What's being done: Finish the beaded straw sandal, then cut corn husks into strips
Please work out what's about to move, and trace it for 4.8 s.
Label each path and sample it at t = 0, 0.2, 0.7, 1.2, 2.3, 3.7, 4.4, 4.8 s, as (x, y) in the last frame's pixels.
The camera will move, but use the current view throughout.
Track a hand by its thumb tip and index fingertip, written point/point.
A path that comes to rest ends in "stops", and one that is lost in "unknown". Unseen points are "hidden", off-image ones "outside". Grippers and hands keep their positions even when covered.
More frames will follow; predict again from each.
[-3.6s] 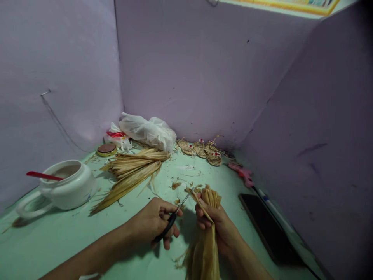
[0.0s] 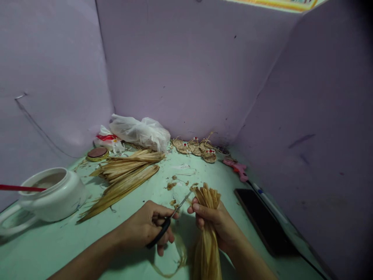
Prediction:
black-handled scissors: (170, 219) (161, 204) (137, 177) (160, 195) (168, 220) (140, 183) (134, 172) (162, 197)
bundle of corn husk strips: (207, 235) (206, 236) (217, 232) (232, 256) (223, 248) (219, 239) (207, 239) (202, 239)
long dried corn husk: (120, 191) (120, 191) (120, 191) (120, 191) (120, 191) (123, 189) (139, 203) (172, 220)
left hand: (168, 242)/(180, 223) (161, 213)/(165, 203) (131, 185)/(134, 175) (156, 208)/(162, 195) (169, 238)/(176, 225) (134, 186)/(137, 178) (143, 183)/(142, 170) (170, 214)/(169, 198)
right hand: (193, 205)/(193, 203) (196, 204)/(195, 201) (206, 198)/(208, 197) (210, 207)/(211, 203) (201, 202)/(206, 197) (196, 215)/(195, 203) (190, 208)/(195, 206) (191, 205)/(192, 200)

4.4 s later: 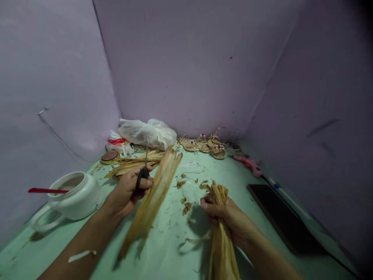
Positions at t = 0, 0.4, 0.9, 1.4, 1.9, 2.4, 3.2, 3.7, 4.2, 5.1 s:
black-handled scissors: (145, 171) (173, 195) (165, 189) (162, 195) (176, 209) (171, 206) (206, 246) (137, 186) (161, 194) (199, 208)
bundle of corn husk strips: (221, 235) (215, 235) (213, 235) (225, 235) (219, 237) (227, 243) (234, 227) (235, 220) (231, 223) (222, 240)
long dried corn husk: (152, 201) (184, 217) (174, 217) (163, 202) (163, 202) (163, 202) (163, 202) (163, 202) (163, 202) (205, 227)
left hand: (153, 182)/(152, 170) (181, 210)/(180, 195) (172, 203)/(172, 189) (166, 204)/(170, 190) (177, 228)/(189, 215) (177, 214)/(180, 199) (200, 270)/(210, 250) (153, 213)/(154, 193) unknown
right hand: (201, 204)/(206, 203) (202, 201)/(203, 196) (202, 198)/(205, 196) (213, 192)/(211, 186) (205, 203)/(201, 195) (210, 194)/(209, 188) (237, 183)/(238, 177) (243, 180)/(243, 174) (239, 182)/(237, 176) (209, 197)/(207, 196)

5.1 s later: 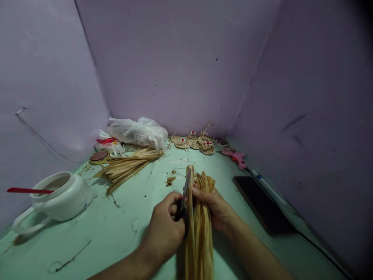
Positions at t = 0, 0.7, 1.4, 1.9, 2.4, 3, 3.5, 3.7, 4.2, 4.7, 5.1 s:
black-handled scissors: (184, 201) (163, 206) (164, 205) (164, 208) (166, 207) (124, 163) (137, 152) (144, 162) (172, 201) (172, 196) (168, 190)
bundle of corn husk strips: (202, 227) (211, 221) (210, 219) (208, 223) (206, 225) (213, 215) (216, 217) (215, 219) (198, 223) (198, 241) (202, 239)
long dried corn husk: (190, 218) (202, 218) (201, 216) (201, 219) (198, 220) (215, 209) (220, 213) (218, 215) (201, 222) hidden hidden
wide dried corn husk: hidden hidden hidden hidden hidden hidden (136, 156) (145, 167) (184, 211) (180, 208) (180, 203)
left hand: (193, 218)/(188, 204) (165, 222)/(164, 220) (164, 219)/(167, 217) (160, 223)/(169, 218) (161, 223)/(168, 222) (125, 171)/(127, 163) (140, 157)/(139, 153) unknown
right hand: (192, 190)/(191, 189) (192, 203)/(196, 201) (189, 202)/(194, 201) (186, 203)/(191, 203) (184, 208)/(191, 205) (202, 191)/(197, 184) (200, 193)/(202, 189) (198, 193)/(201, 189) (190, 191)/(189, 189) (192, 194)/(191, 191) (192, 196)/(186, 193)

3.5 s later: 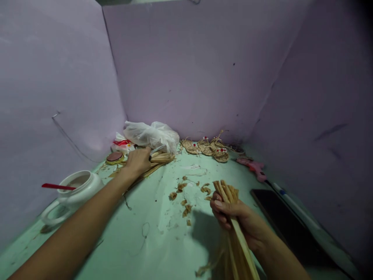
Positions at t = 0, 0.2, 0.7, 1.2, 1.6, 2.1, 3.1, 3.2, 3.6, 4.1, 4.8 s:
black-handled scissors: (150, 155) (157, 165) (185, 210) (185, 205) (180, 198) (175, 189) (166, 230) (180, 242) (148, 242) (135, 267) (181, 259)
bundle of corn husk strips: (234, 236) (234, 238) (213, 239) (213, 259) (217, 257) (214, 258) (215, 249) (216, 248) (216, 246) (217, 246) (217, 241)
long dried corn husk: (238, 231) (237, 233) (217, 237) hidden hidden hidden hidden hidden hidden hidden hidden
wide dried corn husk: (149, 159) (157, 171) (198, 222) (193, 219) (193, 213) (198, 211) (205, 208) (206, 208) (206, 204) (207, 203) (211, 211)
right hand: (216, 205)/(218, 201) (214, 205)/(217, 201) (205, 202)/(203, 199) (206, 205)/(204, 202) (207, 207)/(200, 203) (208, 198)/(208, 195) (212, 194)/(215, 189) (213, 194)/(216, 189) (214, 192)/(217, 186) (215, 191)/(218, 186) (225, 209)/(228, 206)

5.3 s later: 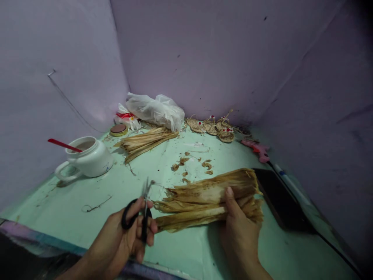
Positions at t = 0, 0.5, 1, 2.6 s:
black-handled scissors: (143, 207) (146, 209) (141, 211) (111, 175)
bundle of corn husk strips: (211, 212) (214, 213) (214, 213) (232, 191)
wide dried corn husk: (212, 189) (216, 189) (218, 190) (238, 167)
left hand: (145, 199)/(153, 204) (149, 202)/(158, 207) (145, 208)/(152, 211) (110, 177)/(109, 182)
right hand: (228, 188)/(230, 186) (229, 189)/(232, 186) (229, 189)/(235, 184) (249, 161)/(257, 157)

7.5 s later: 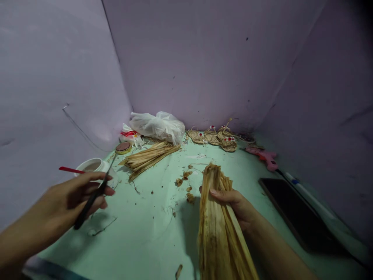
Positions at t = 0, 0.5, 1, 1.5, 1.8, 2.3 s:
black-handled scissors: (101, 189) (169, 173) (181, 194) stops
bundle of corn husk strips: (228, 231) (232, 227) (238, 225) (238, 225) (237, 226) (233, 225)
wide dried corn husk: (212, 226) (214, 218) (223, 215) (223, 217) (225, 216) (232, 216)
left hand: (104, 195)/(104, 179) (175, 181)/(173, 171) (179, 203)/(186, 202) (179, 205)/(186, 206) (180, 208)/(187, 205) (182, 206)/(189, 203)
right hand: (209, 193)/(201, 193) (205, 195)/(200, 183) (209, 187)/(209, 182) (209, 190)/(206, 184) (211, 188)/(202, 191) (206, 186)/(206, 183)

